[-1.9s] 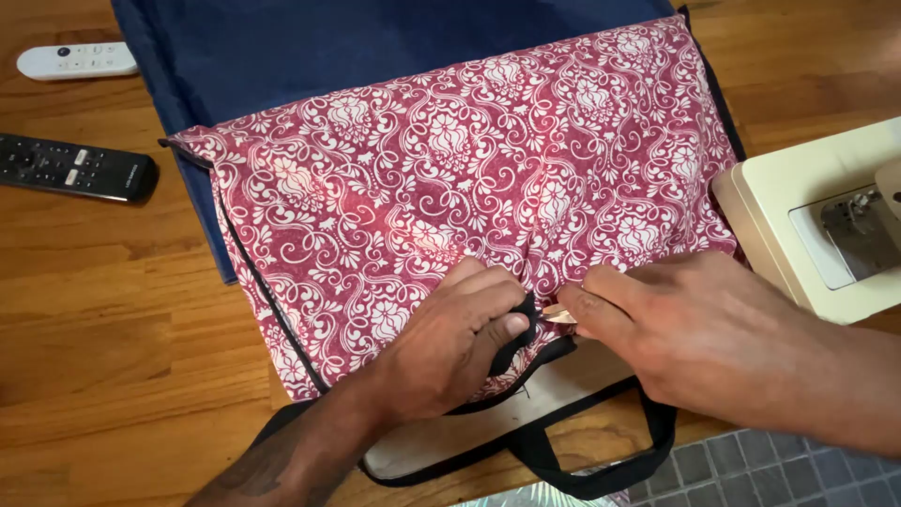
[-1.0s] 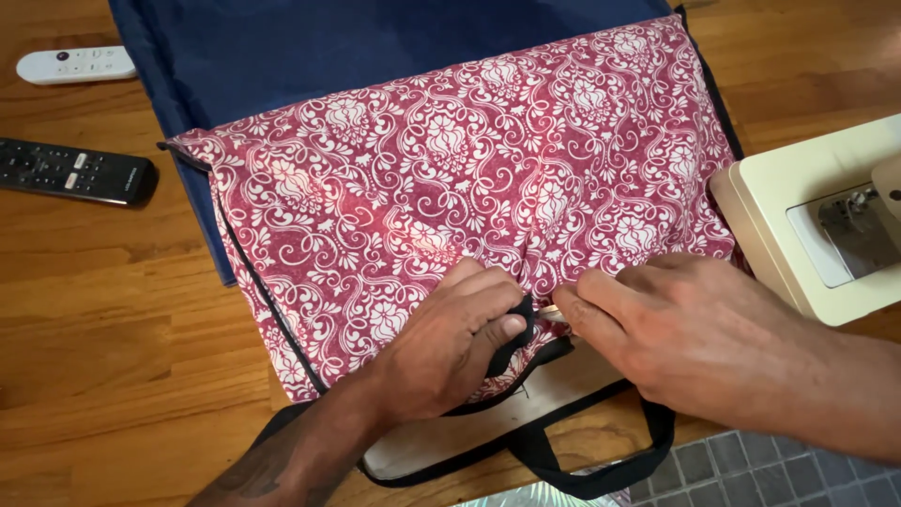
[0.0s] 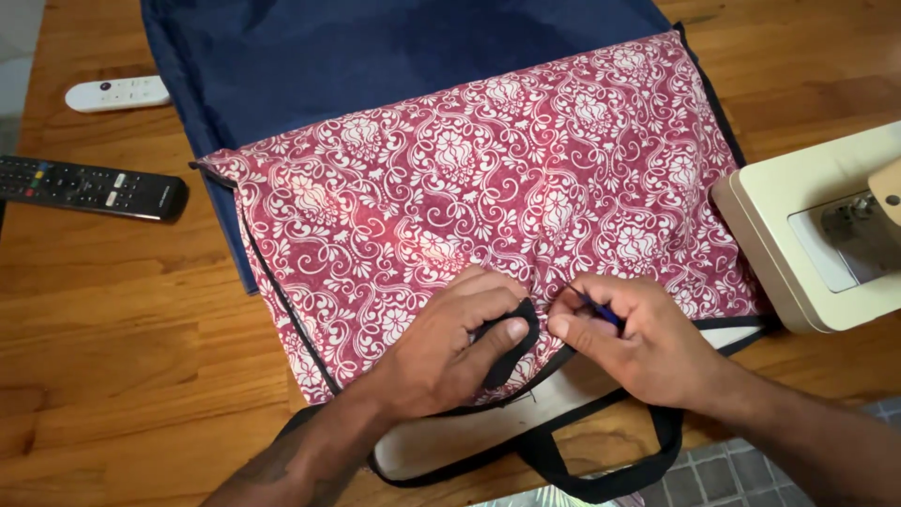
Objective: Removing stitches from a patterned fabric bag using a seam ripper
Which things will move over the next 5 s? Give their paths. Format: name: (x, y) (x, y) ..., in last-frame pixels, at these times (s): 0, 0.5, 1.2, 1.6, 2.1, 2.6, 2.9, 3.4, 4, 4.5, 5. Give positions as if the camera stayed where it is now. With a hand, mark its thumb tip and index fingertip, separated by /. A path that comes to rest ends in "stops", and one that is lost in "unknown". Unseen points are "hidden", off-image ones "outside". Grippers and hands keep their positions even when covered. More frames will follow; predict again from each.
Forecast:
blue-handled thread snips: (598, 310) (576, 305) (557, 320) (553, 321) (553, 322) (572, 299) (585, 284) (605, 314) (611, 328) (578, 329) (559, 334)
left hand: (524, 325)/(527, 329) (516, 320)/(489, 341) (519, 325)/(494, 340) (518, 327)/(502, 344) (520, 326)/(500, 342) (525, 329)/(500, 345) (524, 330)/(515, 340) (540, 326)/(536, 325) (541, 342)/(531, 344) stops
right hand: (553, 325)/(557, 335) (589, 327)/(568, 304) (578, 337)/(589, 308) (596, 329)/(585, 312) (620, 334)/(578, 310) (575, 341)/(583, 332) (551, 317)/(591, 302) (558, 324)/(567, 341) (561, 337)/(564, 345) (595, 346)/(591, 312) (610, 333)/(574, 315)

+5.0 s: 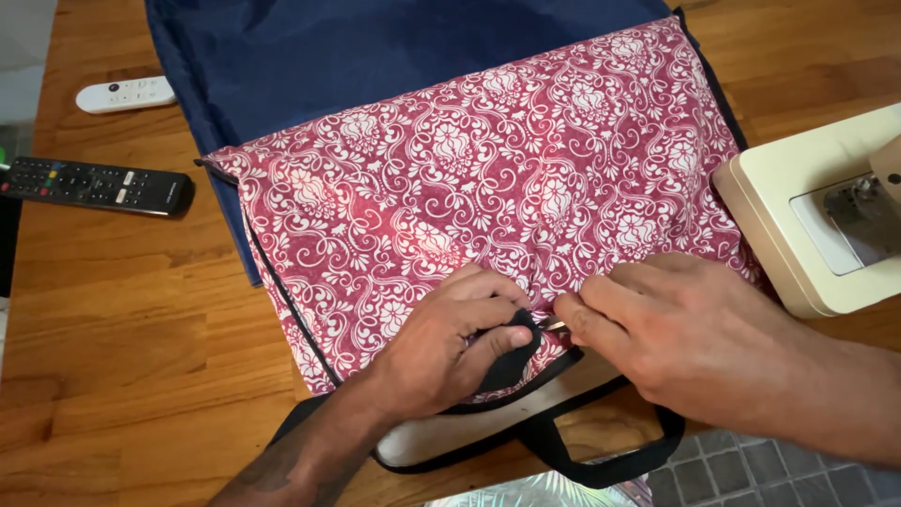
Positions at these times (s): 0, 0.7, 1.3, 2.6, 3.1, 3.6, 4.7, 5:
blue-handled thread snips: (555, 325) (555, 322) (547, 323) (602, 315) (555, 325) (553, 322) (575, 296) (566, 303)
left hand: (531, 333)/(526, 329) (533, 332)/(525, 331) (531, 333)/(523, 332) (524, 335)/(537, 331) (528, 345)/(528, 354) (529, 348)/(521, 362) (539, 356)/(554, 345) (540, 347)/(547, 341)
right hand: (606, 324)/(569, 306) (604, 335)/(566, 302) (589, 341)/(557, 306) (553, 323)/(561, 339) (618, 326)/(566, 306) (605, 343)/(563, 303) (539, 324)/(547, 325) (537, 328)/(541, 330)

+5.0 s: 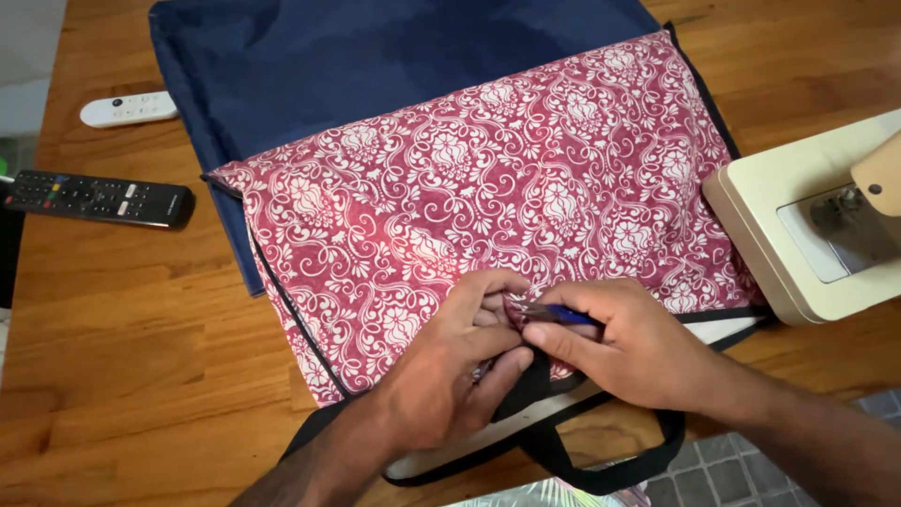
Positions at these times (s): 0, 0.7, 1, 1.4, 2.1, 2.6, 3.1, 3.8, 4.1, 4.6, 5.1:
pink and white patterned bag with black straps: (483, 237) (486, 233) (489, 235) (487, 236) (450, 220) stops
blue-handled thread snips: (558, 313) (599, 281) (590, 295) (595, 309) (549, 307) (538, 313) (538, 319) stops
left hand: (532, 356)/(539, 350) (517, 334)/(529, 332) (543, 326)/(524, 336) (507, 327)/(517, 342) (474, 298)/(489, 321) (478, 300)/(492, 324) (482, 308)/(487, 327) stops
right hand: (529, 337)/(533, 339) (556, 300)/(561, 315) (549, 308)/(549, 309) (535, 324)/(548, 326) (558, 339)/(537, 282) (555, 339)/(536, 297) (566, 346)/(541, 306) (565, 348)/(540, 304) (577, 343)/(539, 310) (571, 347)/(540, 304) (593, 353)/(541, 306)

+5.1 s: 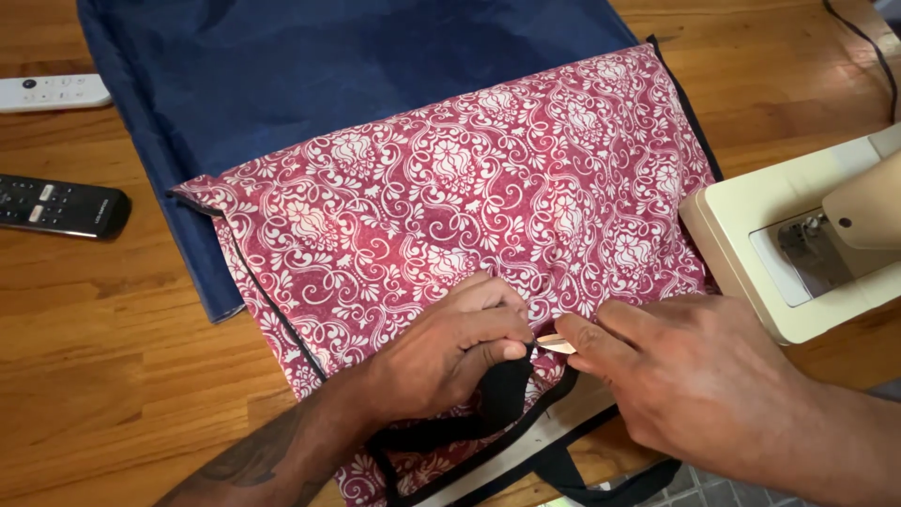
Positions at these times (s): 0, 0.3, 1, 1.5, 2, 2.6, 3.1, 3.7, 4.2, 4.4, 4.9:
blue-handled thread snips: (559, 344) (558, 343) (555, 345) (590, 303) (598, 330) (607, 318) (601, 323) (582, 338) (562, 337) stops
left hand: (522, 347)/(521, 359) (520, 346)/(518, 360) (522, 346)/(516, 358) (522, 342)/(522, 351) (523, 342)/(518, 350) (549, 354)/(533, 352) (531, 343)/(519, 353) (521, 343)/(509, 363) (516, 346)/(512, 363) (513, 348)/(504, 366) (511, 348)/(504, 364)
right hand: (614, 370)/(565, 328) (581, 367)/(569, 330) (584, 371)/(565, 330) (560, 326)/(558, 309) (554, 343)/(567, 360) (568, 334)/(572, 351) (557, 337)/(559, 341) (600, 365)/(589, 324) (583, 359)/(566, 319) (582, 354)/(564, 321) (577, 354)/(570, 313)

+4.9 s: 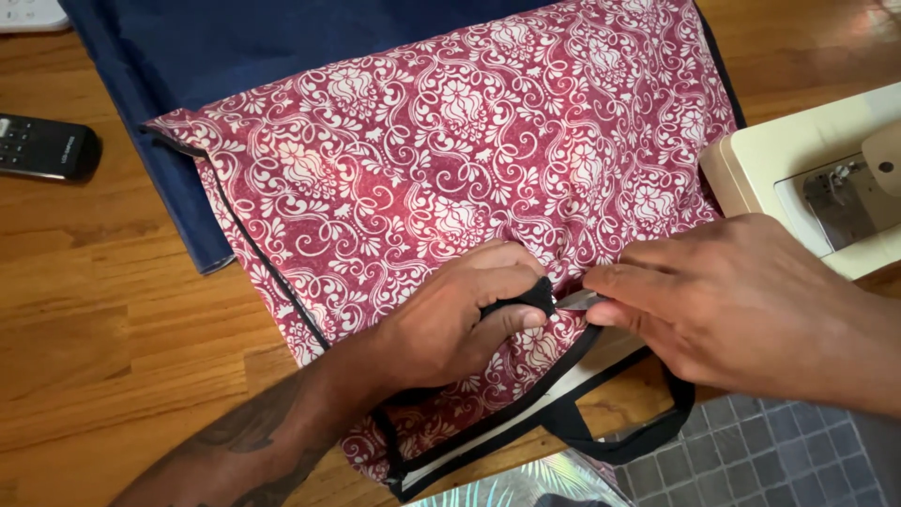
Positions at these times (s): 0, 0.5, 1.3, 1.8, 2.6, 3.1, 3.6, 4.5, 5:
blue-handled thread snips: (580, 300) (575, 300) (627, 294) (619, 283) (584, 310) (579, 310) (576, 308) (625, 307) (618, 304)
left hand: (536, 312)/(521, 329) (534, 309)/(517, 329) (561, 310)/(540, 323) (544, 297)/(506, 316) (550, 299)/(503, 322) (551, 301)/(504, 321) (552, 299)/(504, 320) (557, 304)/(540, 324) (552, 300)/(514, 322)
right hand: (598, 320)/(590, 277) (591, 314)/(599, 294) (578, 317)/(576, 317) (570, 305)/(574, 314) (597, 331)/(602, 298) (590, 341)/(591, 296) (584, 345)/(596, 295) (574, 319)/(572, 309) (572, 319)/(570, 315)

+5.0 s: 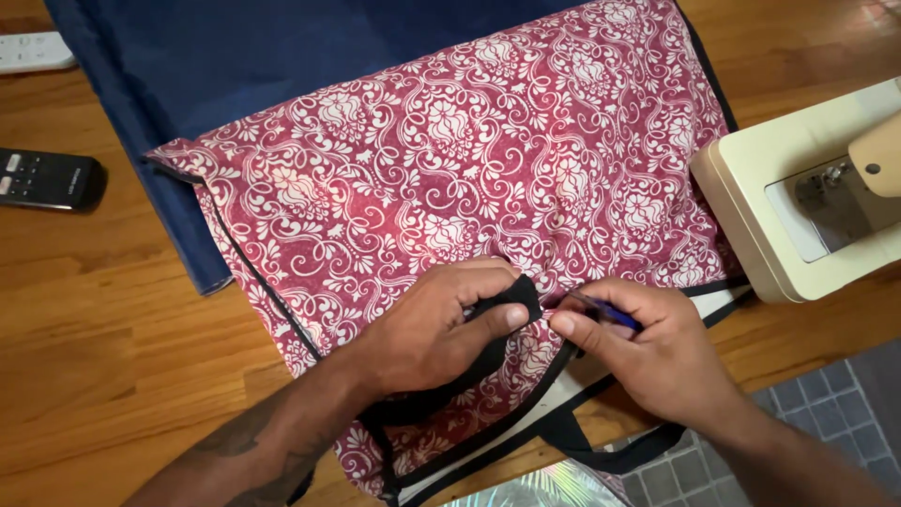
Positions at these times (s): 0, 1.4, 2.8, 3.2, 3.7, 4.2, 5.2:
pink and white patterned bag with black straps: (473, 220) (472, 223) (476, 224) (477, 223) (475, 222) (478, 223) (532, 222)
blue-handled thread snips: (602, 310) (544, 337) (544, 334) (563, 343) (606, 321) (614, 325) (572, 426)
left hand: (527, 310)/(496, 331) (526, 306)/(499, 336) (532, 319)/(515, 330) (533, 315)/(506, 328) (538, 318)/(524, 327) (541, 318)/(532, 317) (493, 384)/(496, 383)
right hand: (557, 326)/(557, 322) (570, 358)/(521, 392) (555, 348)/(553, 405) (571, 356)/(566, 405) (559, 324)/(567, 325) (566, 320)/(566, 317) (547, 440)/(546, 382)

